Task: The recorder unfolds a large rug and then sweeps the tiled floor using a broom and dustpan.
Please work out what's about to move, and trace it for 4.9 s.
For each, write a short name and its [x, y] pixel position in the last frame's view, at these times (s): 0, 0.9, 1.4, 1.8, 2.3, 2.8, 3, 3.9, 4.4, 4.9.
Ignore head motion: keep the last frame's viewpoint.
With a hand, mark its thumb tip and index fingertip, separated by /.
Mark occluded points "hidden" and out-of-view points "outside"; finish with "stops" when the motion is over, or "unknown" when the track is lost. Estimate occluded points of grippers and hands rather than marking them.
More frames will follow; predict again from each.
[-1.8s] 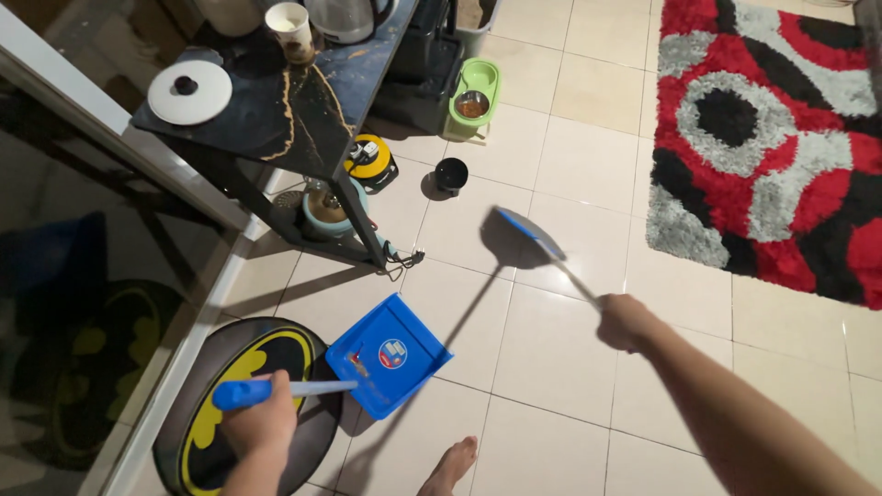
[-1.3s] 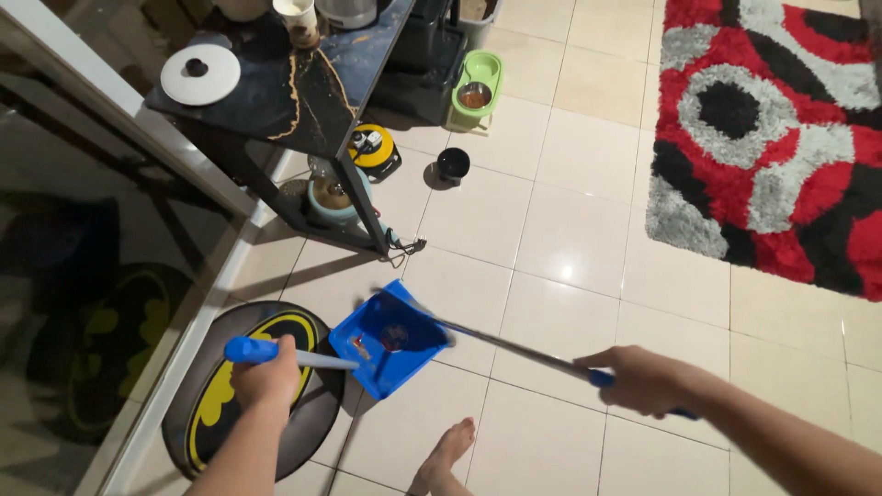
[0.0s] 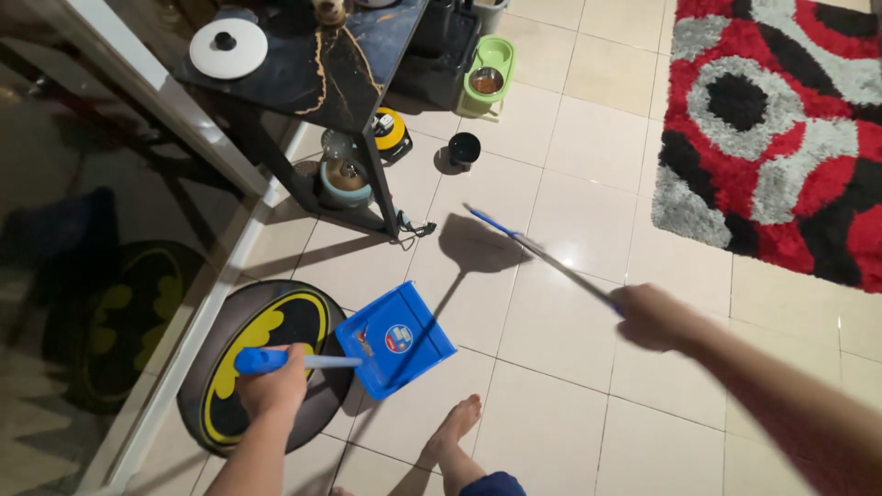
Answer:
blue long-handled dustpan: [390, 342] [396, 349] [421, 408] [421, 443] [418, 473] [510, 471] [543, 495] outside outside outside
blue broom with metal handle: [568, 274] [608, 274] [576, 246] [519, 243] [506, 381] [500, 244] [483, 246] [611, 446] [660, 494] outside
left hand: [295, 344]/[291, 351] [310, 354]/[297, 369] [338, 495]/outside outside outside outside outside outside outside outside
right hand: [625, 327]/[612, 313] [692, 309]/[664, 289] [650, 244]/[621, 232] [566, 245]/[551, 235] [583, 359]/[545, 345] [552, 222]/[532, 215] [522, 225]/[514, 219] [650, 349]/[610, 366] [687, 432]/[661, 431] [772, 439]/[709, 445]

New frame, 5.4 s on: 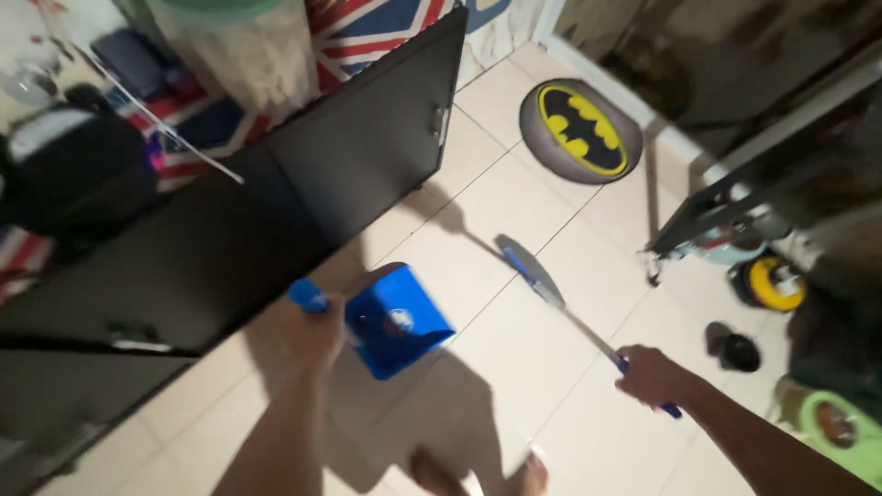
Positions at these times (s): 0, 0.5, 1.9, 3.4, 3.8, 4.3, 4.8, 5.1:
blue long-handled dustpan: [391, 322] [450, 341] [643, 458] [653, 338] [660, 306] [719, 179] [695, 109] [662, 98]
blue broom with metal handle: [586, 331] [618, 396] outside [743, 435] [785, 368] outside outside [811, 34]
left hand: [336, 296]/[325, 314] [371, 297]/[358, 302] [617, 370]/[603, 362] [580, 221]/[565, 215] [627, 206]/[614, 214] [682, 90]/[664, 100] [661, 40]/[647, 51] [636, 35]/[622, 48]
right hand: [621, 381]/[618, 361] [697, 488]/[681, 452] outside outside [791, 438]/[792, 428] outside outside [838, 10]/[826, 24]

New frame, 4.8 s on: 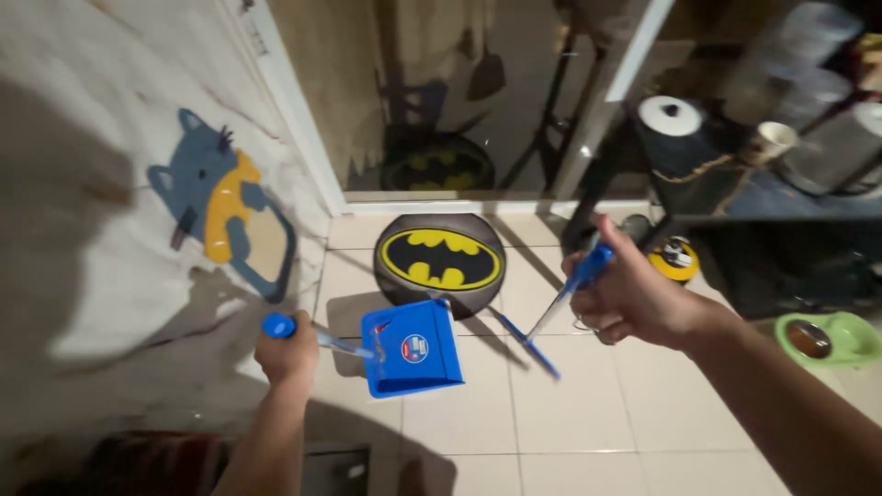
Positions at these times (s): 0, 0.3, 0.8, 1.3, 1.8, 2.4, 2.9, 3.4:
blue long-handled dustpan: [407, 350] [365, 340] [306, 336] [312, 341] [290, 295] [267, 298] [281, 300] [281, 300]
blue broom with metal handle: [554, 309] [447, 274] [313, 267] [314, 271] [275, 237] [246, 251] [205, 257] [196, 265]
left hand: [301, 312]/[296, 330] [272, 297]/[270, 317] [240, 281]/[236, 299] [244, 288]/[232, 291] [265, 317]/[250, 318] [255, 303]/[237, 306] [263, 309]/[224, 299] [274, 317]/[230, 296]
right hand: [598, 223]/[577, 283] [451, 234]/[453, 239] [329, 246]/[332, 237] [321, 248]/[326, 238] [275, 220]/[277, 208] [239, 230]/[237, 218] [192, 242]/[192, 227] [164, 250]/[167, 220]

